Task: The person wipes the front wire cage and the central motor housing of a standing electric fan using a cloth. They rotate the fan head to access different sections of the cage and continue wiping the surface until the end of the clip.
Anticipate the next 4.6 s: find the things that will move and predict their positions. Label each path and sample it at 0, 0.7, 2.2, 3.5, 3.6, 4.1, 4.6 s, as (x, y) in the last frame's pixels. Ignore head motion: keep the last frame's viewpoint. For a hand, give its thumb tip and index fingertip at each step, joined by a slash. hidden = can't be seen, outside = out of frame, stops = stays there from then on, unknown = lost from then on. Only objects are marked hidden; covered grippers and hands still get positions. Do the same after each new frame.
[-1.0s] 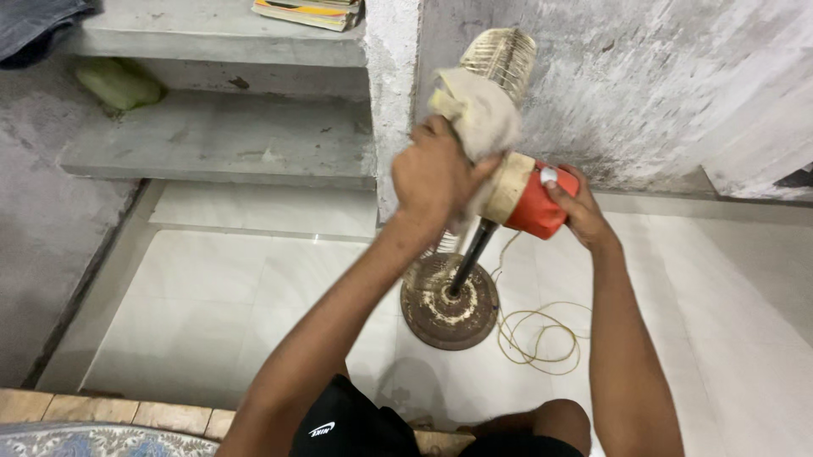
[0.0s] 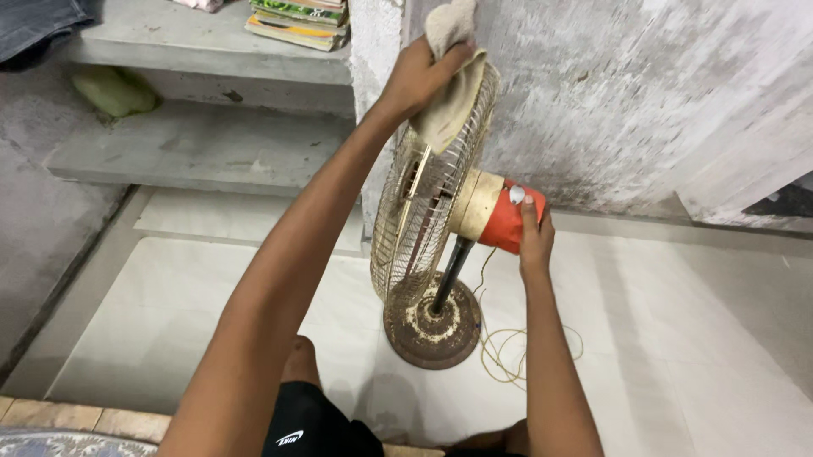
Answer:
beige cleaning cloth: (451, 79) (476, 50) (387, 96) (427, 120) (433, 134) (445, 151) (439, 152)
standing fan with wire cage and red motor housing: (445, 203) (446, 198) (408, 227) (439, 225) (456, 224) (467, 219) (460, 221)
left hand: (464, 50)/(461, 51) (487, 25)/(497, 55) (378, 63)/(383, 85) (392, 98)/(397, 108) (402, 109)/(402, 116) (418, 126)/(398, 117) (437, 124)/(408, 106)
right hand: (530, 200)/(525, 192) (533, 209)/(543, 199) (494, 211)/(508, 210) (534, 255)/(547, 236) (552, 240)/(560, 229) (617, 240)/(594, 237) (527, 196)/(576, 163)

